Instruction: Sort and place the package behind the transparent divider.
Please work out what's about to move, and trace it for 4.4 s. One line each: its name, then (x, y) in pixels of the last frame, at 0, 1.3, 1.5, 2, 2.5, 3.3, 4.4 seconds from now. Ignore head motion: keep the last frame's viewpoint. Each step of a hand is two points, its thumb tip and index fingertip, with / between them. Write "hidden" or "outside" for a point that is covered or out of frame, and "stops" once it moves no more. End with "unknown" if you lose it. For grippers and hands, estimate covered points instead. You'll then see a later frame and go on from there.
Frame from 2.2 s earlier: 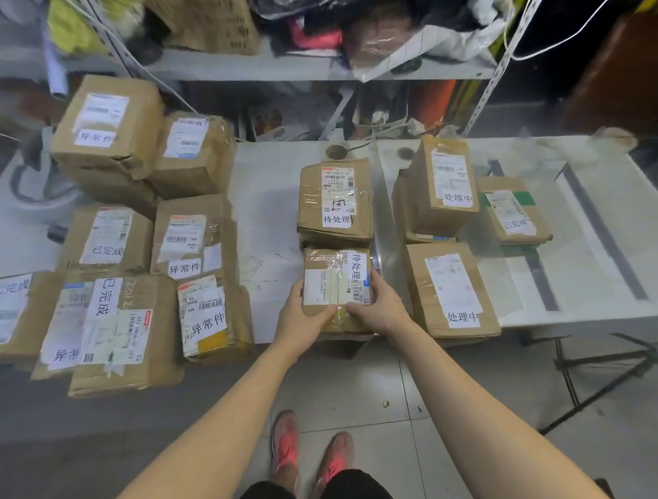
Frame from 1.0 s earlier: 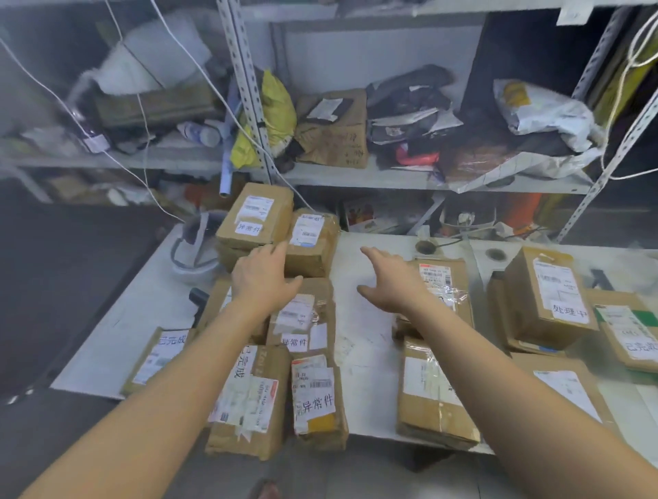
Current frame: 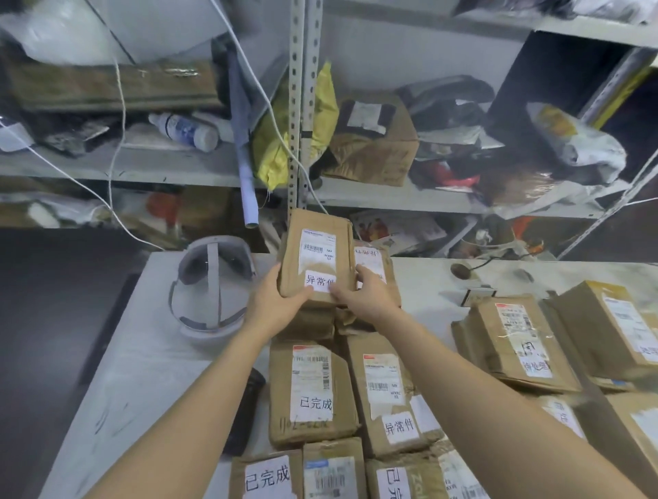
flat cardboard box labeled 异常件: (318, 257) outside outside outside outside outside outside
left hand: (314, 286)/(291, 264) outside outside outside outside outside outside
right hand: (334, 281)/(357, 263) outside outside outside outside outside outside

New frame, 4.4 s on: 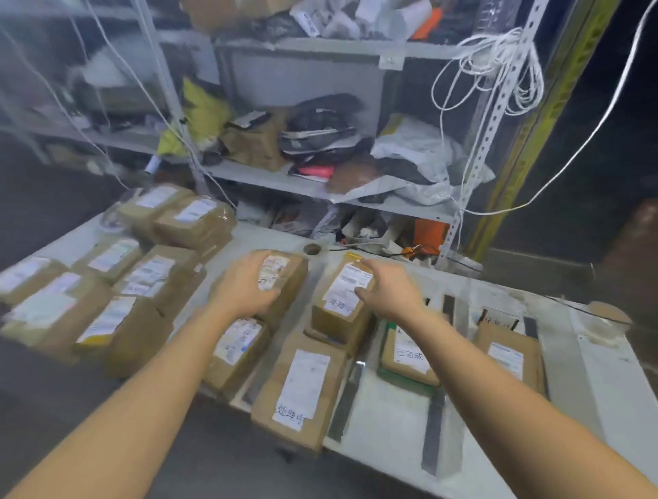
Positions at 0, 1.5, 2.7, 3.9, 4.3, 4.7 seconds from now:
tall cardboard box labeled 已完成: (154, 208) (154, 208) (131, 196) (116, 182) (209, 221) (303, 256)
left hand: (279, 289)/(267, 251) (96, 205)/(97, 193) (122, 206)/(128, 195) (113, 197)/(115, 174) (185, 229)/(190, 204) (262, 259)/(268, 230)
right hand: (356, 286)/(361, 258) (124, 211)/(144, 199) (122, 209)/(143, 206) (110, 200)/(137, 191) (180, 236)/(220, 229) (260, 269)/(304, 264)

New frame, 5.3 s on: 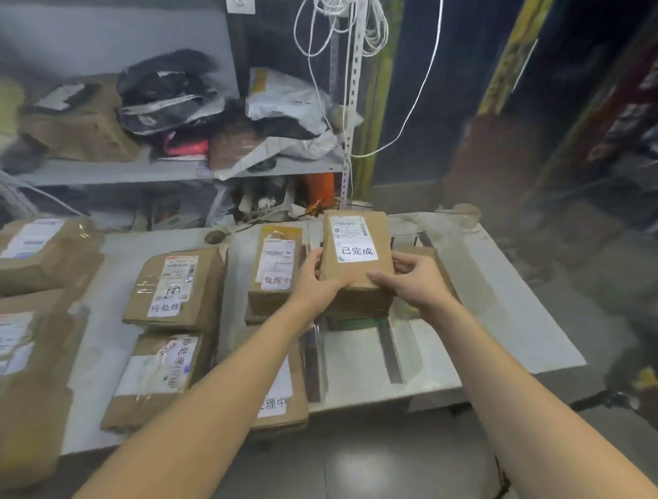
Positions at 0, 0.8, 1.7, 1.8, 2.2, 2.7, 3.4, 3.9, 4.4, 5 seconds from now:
small 异常件 box with blue-marked label: (43, 252) (43, 252) (43, 252) (43, 252) (43, 252) (43, 252) (31, 244) (7, 214) (62, 210) (342, 239)
left hand: (352, 277)/(329, 249) (366, 281)/(338, 258) (95, 291)/(68, 251) (19, 309)/outside outside outside outside outside (41, 236)/(29, 204) (332, 260)/(311, 206)
right hand: (368, 278)/(378, 259) (375, 281)/(381, 262) (201, 275)/(198, 241) (148, 286)/(146, 250) outside outside/(5, 238) outside/(39, 242) outside/(22, 213) (47, 237)/(88, 216) (351, 272)/(372, 252)

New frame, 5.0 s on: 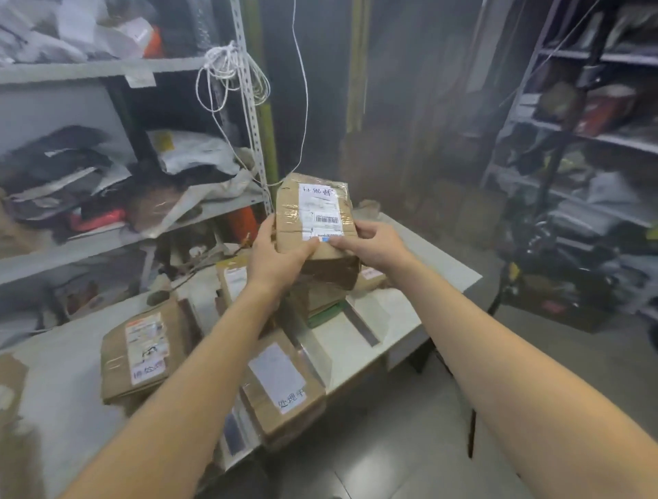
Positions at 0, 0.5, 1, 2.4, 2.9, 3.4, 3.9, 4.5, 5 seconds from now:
small 异常件 box with blue-marked label: (316, 224) (380, 213) (370, 234) (369, 252) stops
left hand: (317, 238)/(283, 211) (387, 223)/(361, 210) (382, 244)/(358, 233) (225, 310)/(178, 287) outside outside outside outside outside
right hand: (332, 242)/(336, 229) (394, 218)/(394, 213) (382, 240)/(376, 236) (262, 274)/(247, 253) (23, 424)/(1, 378) outside outside outside/(20, 430) outside/(17, 424)

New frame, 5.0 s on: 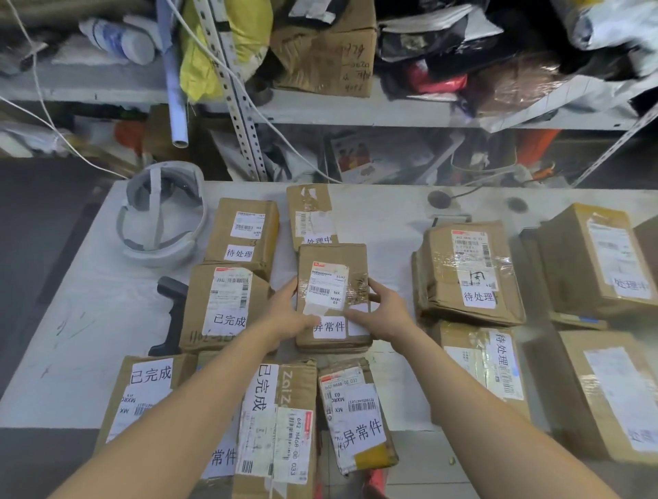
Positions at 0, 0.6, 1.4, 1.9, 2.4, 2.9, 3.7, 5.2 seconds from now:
large 异常件 box with red-marked label: (334, 295) (336, 268) (524, 259) outside outside outside outside hidden
left hand: (320, 321)/(311, 277) (319, 295)/(304, 240) (533, 300)/(530, 219) outside outside outside outside (337, 356)/(297, 295)
right hand: (342, 311)/(359, 278) (347, 286)/(364, 253) (571, 305)/(591, 254) outside outside outside outside (432, 292)/(413, 244)

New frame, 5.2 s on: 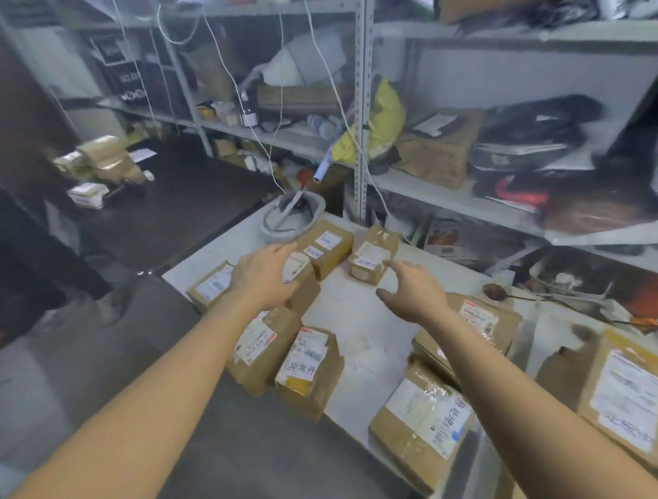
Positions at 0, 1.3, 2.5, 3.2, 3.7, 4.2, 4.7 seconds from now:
已完成 box with red-marked label and handwriting: (295, 276) (300, 285) (385, 278) (627, 369) outside outside outside
left hand: (298, 274)/(297, 236) (268, 271)/(277, 256) (348, 269)/(358, 232) (635, 391)/(624, 309) outside outside outside
right hand: (378, 286)/(385, 257) (284, 275)/(302, 272) (367, 284)/(400, 272) outside outside outside outside

